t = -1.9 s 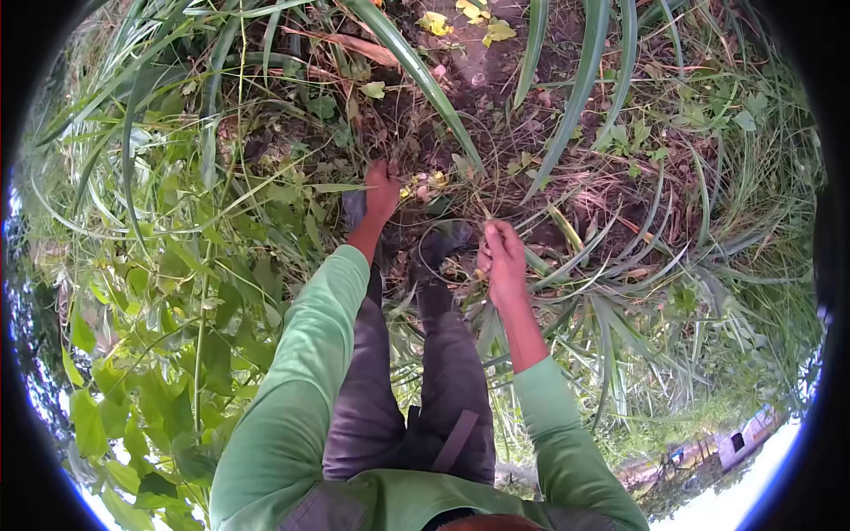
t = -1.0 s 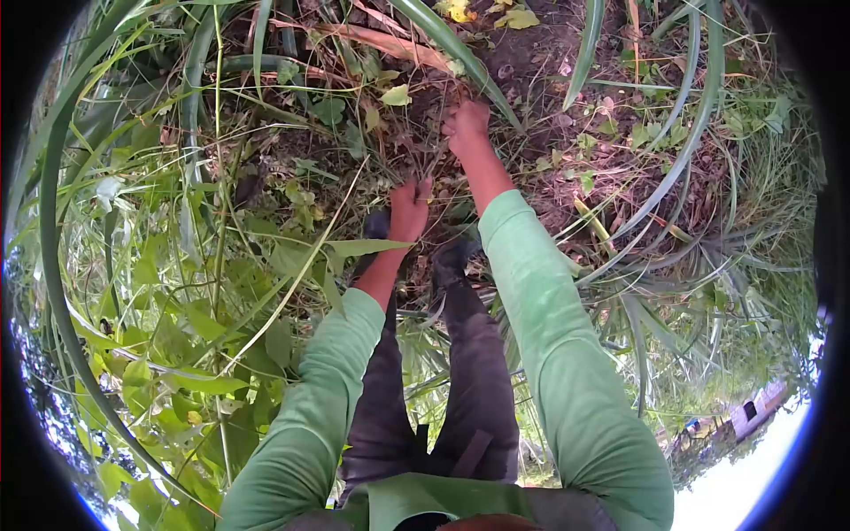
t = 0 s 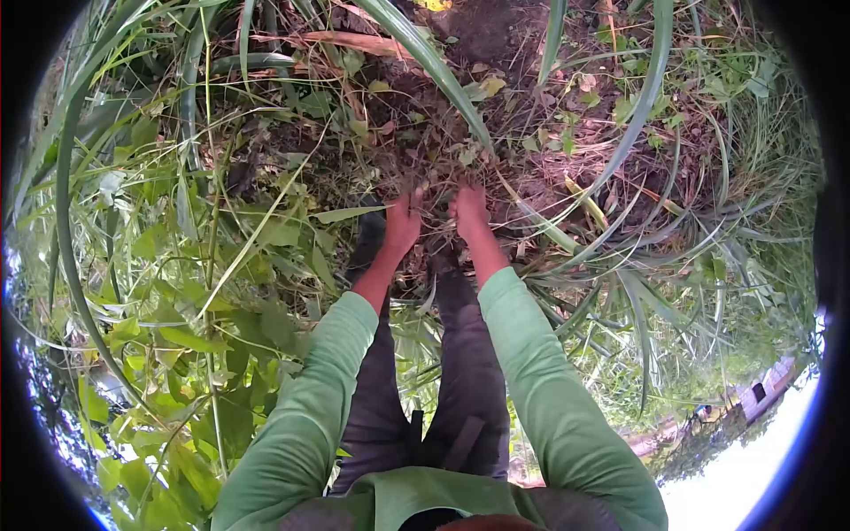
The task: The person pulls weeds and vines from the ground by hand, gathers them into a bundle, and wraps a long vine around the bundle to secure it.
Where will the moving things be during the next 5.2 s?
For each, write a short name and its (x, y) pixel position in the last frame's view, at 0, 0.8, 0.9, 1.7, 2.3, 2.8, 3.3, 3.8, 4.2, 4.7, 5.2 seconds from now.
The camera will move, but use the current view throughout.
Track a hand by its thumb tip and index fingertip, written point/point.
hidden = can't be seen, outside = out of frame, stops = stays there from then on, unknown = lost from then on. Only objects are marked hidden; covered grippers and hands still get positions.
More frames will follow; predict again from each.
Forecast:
tangled bundle of weeds and vines: (434, 173) (416, 173) (416, 174) (420, 173) (416, 174) (423, 167) (427, 163) (427, 164) (416, 184) (404, 200) (408, 212)
left hand: (421, 192)/(416, 205) (417, 189)/(419, 208) (419, 189)/(421, 210) (412, 170)/(410, 164) (405, 174)/(399, 171) (416, 152)/(432, 154) (421, 151)/(437, 153) (428, 158)/(438, 154) (420, 184)/(430, 179) (398, 204)/(404, 200) (397, 196)/(401, 193)
right hand: (460, 179)/(455, 184) (421, 160)/(420, 162) (434, 159)/(425, 162) (437, 164)/(433, 169) (431, 167)/(429, 175) (435, 169)/(431, 174) (429, 171)/(435, 172) (431, 172)/(435, 178) (417, 194)/(422, 196) (410, 221)/(413, 220) (424, 196)/(430, 197)

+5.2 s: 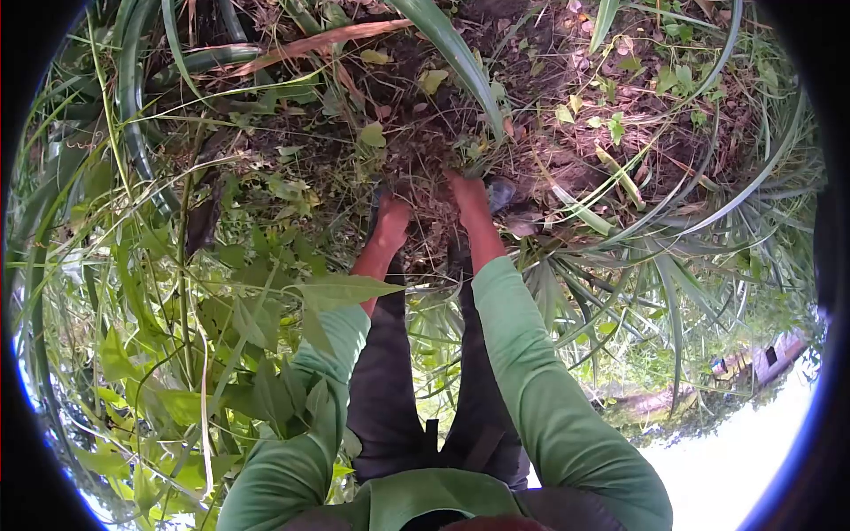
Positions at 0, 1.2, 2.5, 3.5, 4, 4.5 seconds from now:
tangled bundle of weeds and vines: (425, 202) (416, 196) (424, 224) (479, 258) (501, 237) (487, 203)
left hand: (411, 186)/(415, 182) (424, 190)/(425, 187) (429, 270)/(427, 263) (492, 304)/(485, 286) (477, 253)/(470, 213) (444, 181)/(440, 167)
right hand: (442, 181)/(449, 180) (422, 148)/(414, 150) (430, 218)/(424, 219) (510, 237)/(500, 241) (547, 224)/(539, 228) (544, 194)/(536, 201)

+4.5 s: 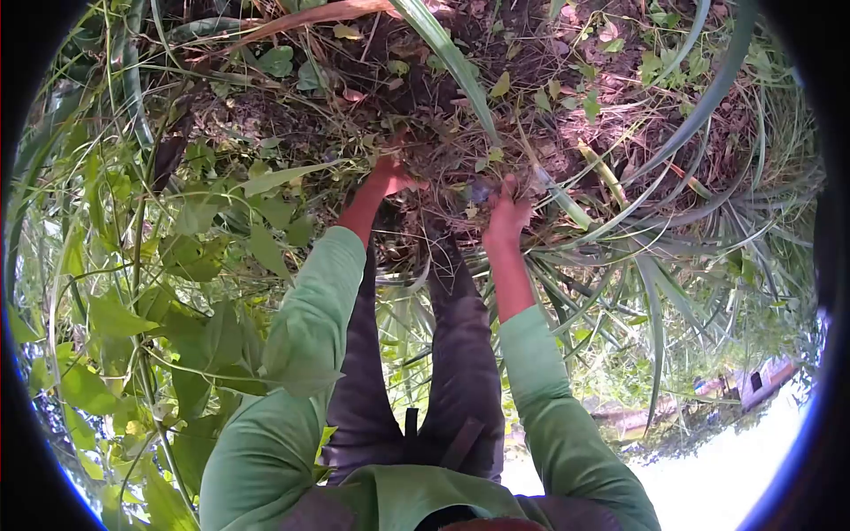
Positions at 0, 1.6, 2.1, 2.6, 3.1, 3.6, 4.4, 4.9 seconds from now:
tangled bundle of weeds and vines: (454, 186) (450, 179) (447, 184) (442, 209) (444, 263) (454, 444) hidden hidden
left hand: (414, 163)/(414, 151) (410, 177)/(409, 182) (400, 168)/(397, 166) (393, 222)/(394, 217) (367, 272)/(375, 261) (325, 405)/(321, 392) unknown
right hand: (511, 174)/(504, 184) (498, 164)/(493, 182) (489, 175)/(494, 188) (494, 191)/(492, 198) (529, 278)/(524, 276) (538, 482)/(531, 475) unknown

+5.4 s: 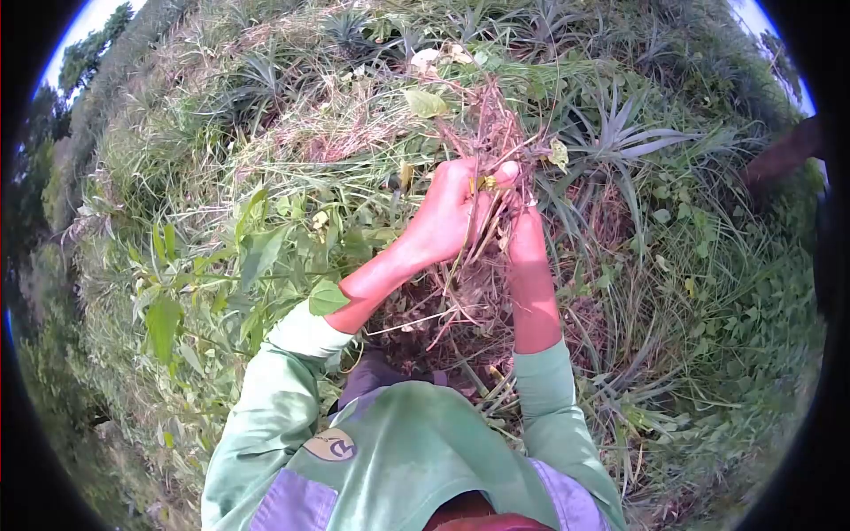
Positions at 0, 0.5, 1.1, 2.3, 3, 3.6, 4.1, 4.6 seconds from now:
tangled bundle of weeds and vines: (494, 159) (524, 160) (706, 180) (507, 220) (546, 292) (689, 322) (674, 328) (737, 266)
left hand: (516, 170)/(506, 192) (543, 190)/(542, 185) (473, 295)/(474, 259) (495, 239)/(503, 240) (540, 321)/(549, 305) (653, 341)/(674, 330) (562, 368)/(568, 338) (575, 278)/(568, 292)
right hand: (506, 184)/(489, 182) (536, 177)/(511, 177) (728, 182)/(708, 163) (527, 228)/(548, 199) (561, 321)/(572, 308) (698, 353)/(702, 332) (695, 360)/(705, 341) (751, 293)/(757, 283)

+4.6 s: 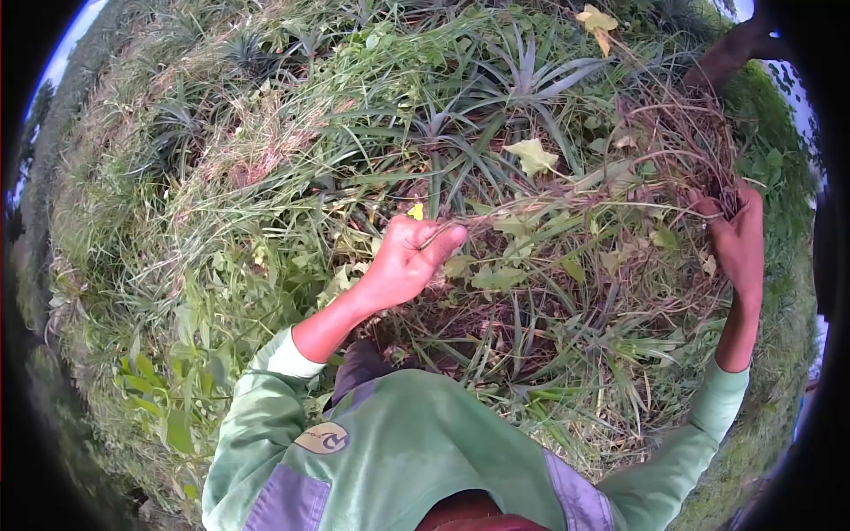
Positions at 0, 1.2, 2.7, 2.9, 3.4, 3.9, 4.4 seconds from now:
tangled bundle of weeds and vines: (664, 173) (683, 101) (504, 213) (511, 202) (523, 173) (591, 81) (535, 202)
left hand: (459, 235)/(460, 252) (496, 186)/(493, 208) (463, 262)/(458, 259) (457, 263)/(452, 262) (444, 259)/(439, 269) (494, 195)/(486, 223) (427, 302)/(429, 282)
right hand: (697, 200)/(702, 187) (714, 110)/(702, 100) (538, 226)/(539, 215) (548, 204)/(548, 198) (547, 186)/(560, 167) (545, 134)/(539, 113) (557, 211)/(548, 179)

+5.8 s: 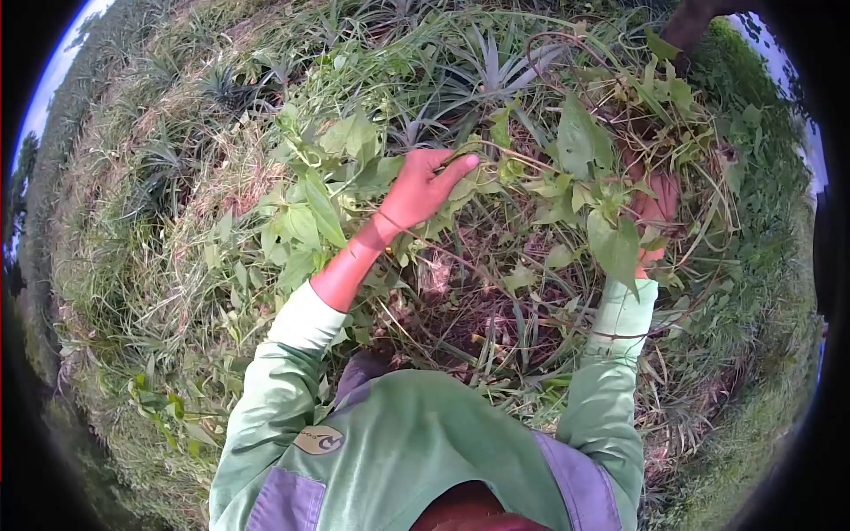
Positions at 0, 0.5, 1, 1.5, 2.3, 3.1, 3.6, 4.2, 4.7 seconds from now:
tangled bundle of weeds and vines: (637, 146) (538, 211) (571, 159) (691, 139) (568, 156) (511, 210) (504, 195) (500, 73) (295, 100)
left hand: (474, 165)/(468, 170) (481, 171)/(455, 173) (470, 247)/(458, 215) (468, 191)/(471, 197) (508, 168)/(492, 145) (459, 202)/(465, 187) (468, 202)/(469, 182) (412, 153)/(427, 157) (256, 140)/(281, 140)
right hand: (654, 155)/(649, 133) (535, 222)/(533, 217) (590, 152)/(583, 140) (716, 132)/(712, 112) (574, 162)/(578, 153) (527, 214)/(512, 184) (528, 210)/(532, 176) (522, 85)/(531, 76) (285, 140)/(286, 119)

